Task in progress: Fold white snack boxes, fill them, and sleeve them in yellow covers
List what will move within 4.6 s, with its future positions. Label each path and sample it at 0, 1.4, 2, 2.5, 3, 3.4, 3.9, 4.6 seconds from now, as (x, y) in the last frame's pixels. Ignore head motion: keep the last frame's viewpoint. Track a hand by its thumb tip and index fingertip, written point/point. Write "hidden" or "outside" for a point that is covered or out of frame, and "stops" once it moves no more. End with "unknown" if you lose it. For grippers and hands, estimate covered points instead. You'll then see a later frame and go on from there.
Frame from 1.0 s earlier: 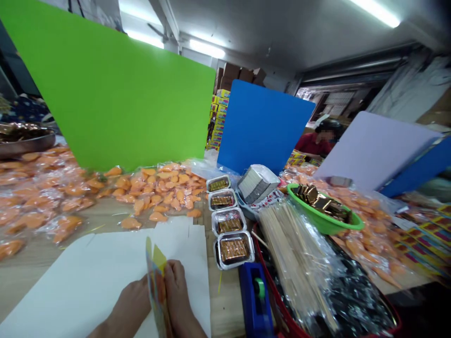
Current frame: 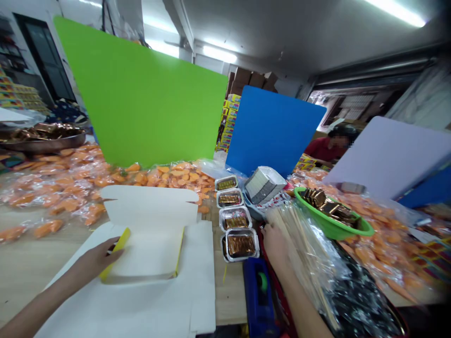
yellow printed snack box with white inside: (147, 242) (148, 244) (148, 244) (148, 244) (148, 244) (148, 244) (156, 246) (158, 244)
foil tray with brown packet: (241, 244) (236, 245) (236, 243) (175, 262) (149, 258) (155, 259) (134, 260) (134, 260)
clear-wrapped orange snack pieces: (30, 231) (30, 231) (30, 231) (30, 231) (30, 231) (30, 231) (43, 232) (100, 271)
wooden stick: (264, 230) (142, 255) stops
left hand: (118, 246)/(122, 239) (191, 240)/(189, 246) (225, 237)/(223, 245) (170, 231)/(164, 239) (150, 256)/(153, 245) (161, 263)/(165, 243) (59, 227)/(42, 218) (92, 269)/(111, 260)
right hand: (265, 228)/(264, 231) (251, 235)/(248, 231) (261, 233)/(262, 226) (199, 246)/(196, 244) (171, 255)/(175, 246) (189, 256)/(193, 244) (198, 256)/(197, 246) (194, 257)/(196, 244)

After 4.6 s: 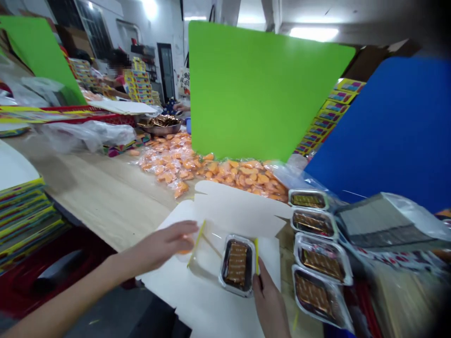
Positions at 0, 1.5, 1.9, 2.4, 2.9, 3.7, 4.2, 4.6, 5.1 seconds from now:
yellow printed snack box with white inside: (229, 244) (201, 233) (204, 237) (203, 238) (206, 239) (205, 258) (206, 263) (214, 252) (214, 254)
left hand: (180, 244)/(192, 242) (182, 235)/(187, 224) (182, 236)/(187, 224) (172, 226)/(163, 214) (181, 210)/(183, 199) (174, 272)/(189, 242) (168, 279)/(189, 250) (192, 237)/(201, 232) (191, 238)/(198, 234)
right hand: (258, 274)/(259, 258) (254, 227)/(254, 220) (270, 247)/(272, 234) (213, 240)/(215, 229) (249, 217)/(250, 208) (233, 278)/(237, 246) (237, 283)/(234, 257) (259, 236)/(253, 234) (256, 233)/(253, 246)

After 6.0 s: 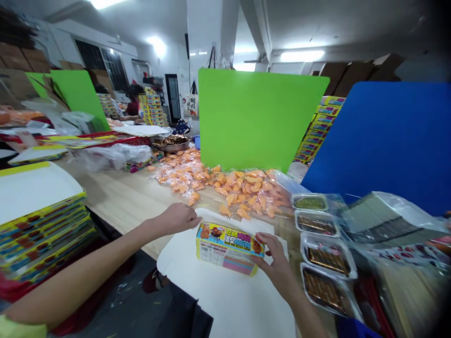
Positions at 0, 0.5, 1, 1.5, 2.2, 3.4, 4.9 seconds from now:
yellow printed snack box with white inside: (229, 248) (229, 248) (230, 248) (226, 247) (234, 248) (239, 253) (249, 256)
left hand: (200, 218)/(187, 227) (200, 228)/(194, 238) (207, 235)/(209, 231) (205, 249)/(210, 237) (209, 245)/(223, 240) (222, 240)/(238, 241) (249, 256)/(248, 250)
right hand: (255, 254)/(255, 236) (254, 255)/(256, 237) (254, 245)/(254, 241) (251, 265)/(245, 247) (256, 254)/(250, 238) outside outside

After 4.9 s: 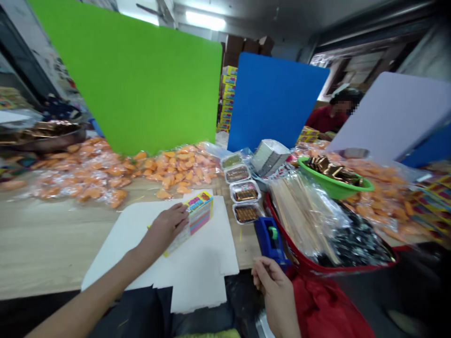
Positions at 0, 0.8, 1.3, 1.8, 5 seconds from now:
yellow printed snack box with white inside: (187, 222) (176, 212) (159, 206) outside outside
white cardboard snack box blank: (180, 263) (180, 263) (180, 263) (180, 263) (170, 267)
left hand: (186, 221)/(187, 218) (182, 223)/(189, 221) (165, 228)/(171, 220) (21, 267)/(37, 255) unknown
right hand: (255, 261)/(253, 262) (188, 208)/(201, 211) unknown

